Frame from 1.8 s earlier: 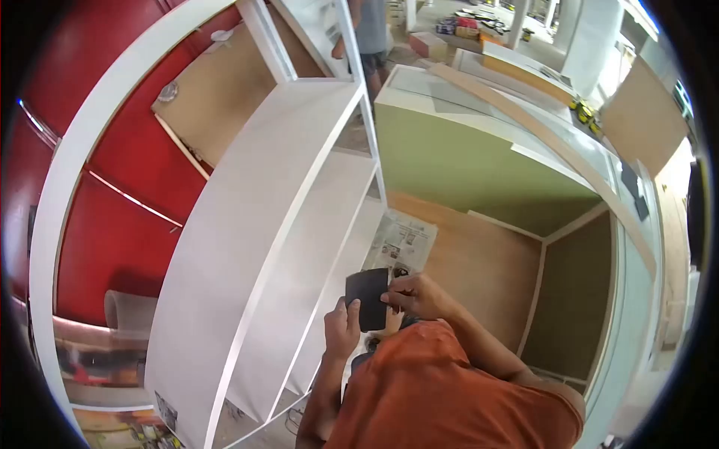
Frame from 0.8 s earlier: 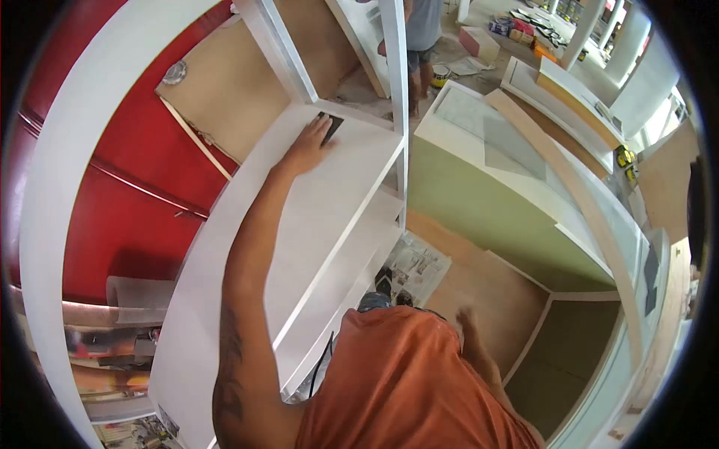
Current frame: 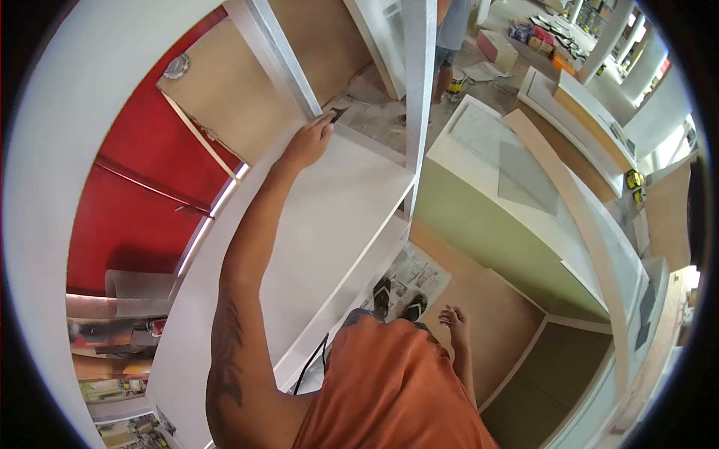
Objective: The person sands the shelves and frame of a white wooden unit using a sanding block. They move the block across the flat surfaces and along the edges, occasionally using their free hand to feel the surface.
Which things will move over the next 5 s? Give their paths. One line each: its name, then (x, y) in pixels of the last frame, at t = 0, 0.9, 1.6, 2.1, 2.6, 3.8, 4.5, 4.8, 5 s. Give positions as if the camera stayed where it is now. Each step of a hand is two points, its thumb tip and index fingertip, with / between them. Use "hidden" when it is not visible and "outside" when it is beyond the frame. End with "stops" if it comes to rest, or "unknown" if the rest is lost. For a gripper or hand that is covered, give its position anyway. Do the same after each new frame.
black sandpaper pad: (334, 117) (327, 132) (390, 149) (338, 127) (374, 141) (386, 152) (345, 131) (342, 131) (385, 153)
left hand: (332, 128)/(331, 113) (323, 146)/(322, 127) (390, 177)/(393, 153) (346, 145)/(345, 124) (386, 169)/(381, 141) (412, 201)/(404, 158) (382, 168)/(358, 127) (380, 166)/(357, 126) (419, 205)/(405, 155)
right hand: (450, 311)/(444, 310) (453, 341)/(448, 340) (452, 340)/(446, 340) (446, 330)/(442, 330) (455, 334)/(450, 334) (449, 327)/(446, 326) (453, 335)/(449, 335) (456, 328)/(451, 328) (454, 323)/(449, 322)

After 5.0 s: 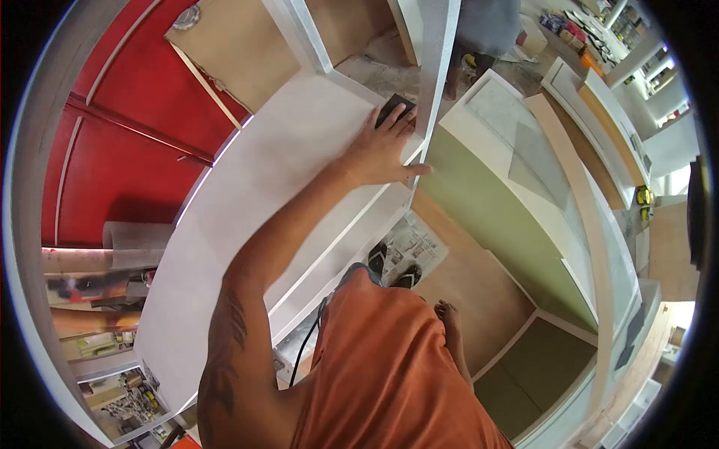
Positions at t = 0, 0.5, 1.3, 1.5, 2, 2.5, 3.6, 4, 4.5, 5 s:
black sandpaper pad: (394, 112) (391, 108) (393, 118) (359, 83) (393, 118) (389, 123) (389, 107) (395, 110) (360, 93) (342, 80)
left hand: (425, 173)/(416, 117) (410, 156)/(398, 104) (406, 158)/(403, 113) (384, 111)/(376, 80) (420, 181)/(408, 121) (410, 183)/(406, 126) (393, 152)/(389, 106) (397, 160)/(395, 109) (384, 134)/(372, 92) (351, 105)/(353, 78)
right hand: (445, 301)/(440, 299) (442, 311)/(436, 311) (442, 315)/(437, 314) (439, 315)/(435, 314) (443, 303)/(437, 302) (445, 312)/(440, 310) (438, 310)/(433, 312) (424, 332)/(415, 331) (412, 357)/(398, 347) (429, 362)/(416, 355)

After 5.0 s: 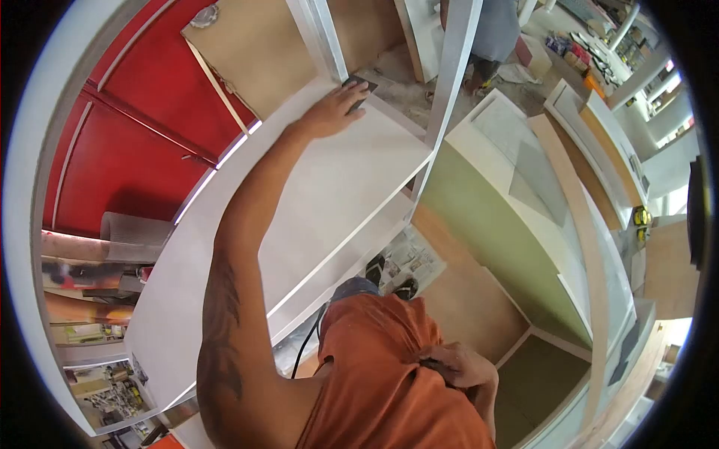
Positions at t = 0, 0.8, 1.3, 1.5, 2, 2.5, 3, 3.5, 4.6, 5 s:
black sandpaper pad: (357, 90) (380, 114) (407, 157) (399, 150) (388, 140) (406, 153) (408, 155) (378, 173) (391, 158) (402, 155)
left hand: (365, 114)/(368, 89) (396, 149)/(390, 113) (422, 166)/(408, 137) (363, 179)/(361, 151) (291, 245)/(279, 227) (290, 242)/(279, 228) (302, 243)/(287, 222) (288, 240)/(278, 221) (268, 247)/(264, 226) (267, 250)/(265, 227)
right hand: (429, 366)/(416, 358) (414, 349)/(399, 346) (430, 182)/(429, 162) (389, 174)/(398, 142) (395, 170)/(383, 138) (403, 171)/(392, 143) (407, 171)/(396, 144) (386, 209)/(370, 176) (404, 196)/(382, 156) (419, 188)/(398, 151)

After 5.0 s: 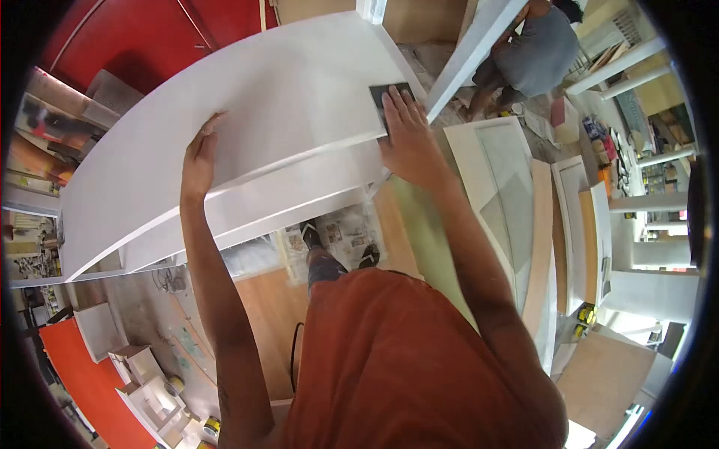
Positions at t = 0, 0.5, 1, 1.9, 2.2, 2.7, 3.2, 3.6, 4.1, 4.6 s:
black sandpaper pad: (392, 103) (391, 100) (347, 43) (354, 33) stops
left hand: (213, 134)/(224, 112) (215, 142)/(224, 119) (215, 144)/(223, 117) (220, 149)/(229, 126) (220, 146)/(227, 121) stops
right hand: (393, 145)/(390, 98) (380, 135)/(386, 94) (334, 45)/(345, 33) (344, 41)/(361, 25) (345, 41)/(362, 25) (341, 36)/(358, 22) (345, 41)/(362, 27) (342, 35)/(356, 21) (344, 37)/(358, 23) (345, 41)/(360, 26)

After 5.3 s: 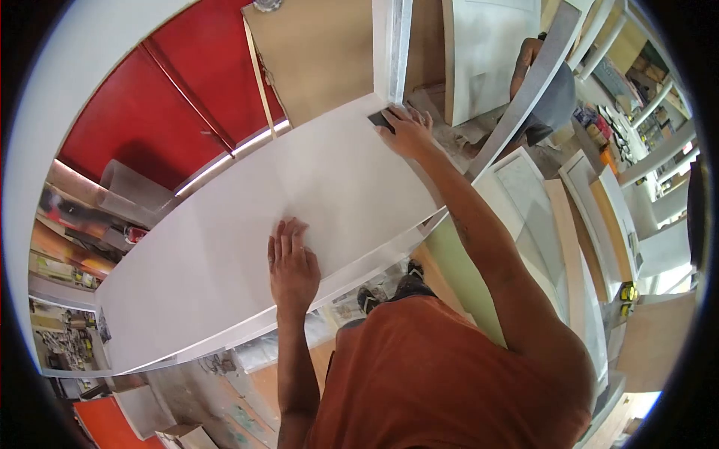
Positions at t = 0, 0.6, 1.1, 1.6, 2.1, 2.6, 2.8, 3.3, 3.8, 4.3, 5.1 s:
black sandpaper pad: (382, 120) (379, 117) (388, 128) (398, 121) (354, 100) (351, 98) (353, 99) (352, 95) (363, 106) (360, 101) (318, 114)
left hand: (304, 251)/(303, 228) (305, 251)/(303, 228) (303, 250)/(302, 227) (304, 249)/(303, 227) (303, 248)/(303, 227) (304, 253)/(302, 230) (303, 248)/(300, 226) (300, 249)/(299, 228) (300, 250)/(298, 230) (298, 249)/(297, 230) (244, 294)/(239, 271)
right hand: (379, 128)/(386, 110) (377, 125)/(383, 106) (386, 137)/(393, 117) (390, 129)/(405, 111) (351, 109)/(352, 93) (354, 106)/(353, 92) (354, 103)/(352, 83) (352, 103)/(354, 89) (361, 110)/(361, 97) (355, 103)/(354, 92) (297, 131)/(308, 106)

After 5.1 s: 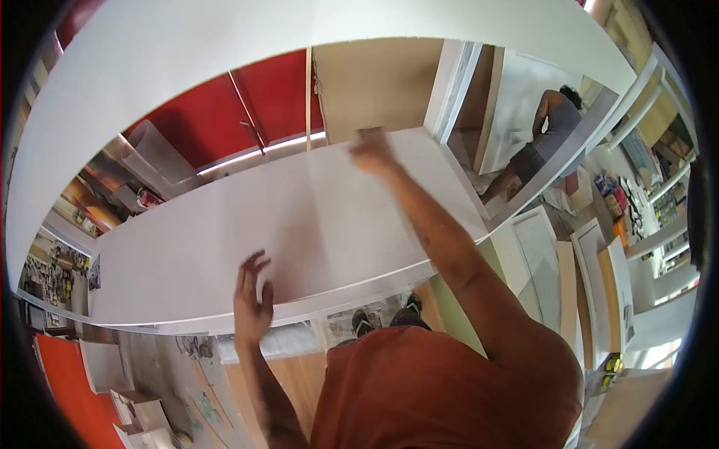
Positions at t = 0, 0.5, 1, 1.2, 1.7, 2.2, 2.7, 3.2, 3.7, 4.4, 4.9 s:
black sandpaper pad: (368, 135) (335, 141) (390, 129) (278, 164) (317, 146) (402, 135) (408, 136) (381, 148) (346, 175) (397, 140) (377, 177)
left hand: (266, 283)/(268, 260) (231, 222)/(219, 204) (205, 210)/(191, 199) (201, 210)/(188, 199) (204, 208)/(194, 196) (202, 212)/(194, 200) (200, 214)/(193, 201) (200, 213)/(193, 200) (200, 214)/(192, 201) (238, 221)/(237, 202) (231, 211)/(236, 197)
right hand: (346, 145)/(360, 125) (318, 152)/(328, 132) (366, 137)/(377, 126) (250, 180)/(259, 160) (302, 166)/(311, 155) (381, 140)/(394, 124) (397, 142)/(406, 124) (365, 171)/(366, 148) (340, 204)/(337, 178) (377, 149)/(387, 130) (359, 205)/(365, 174)

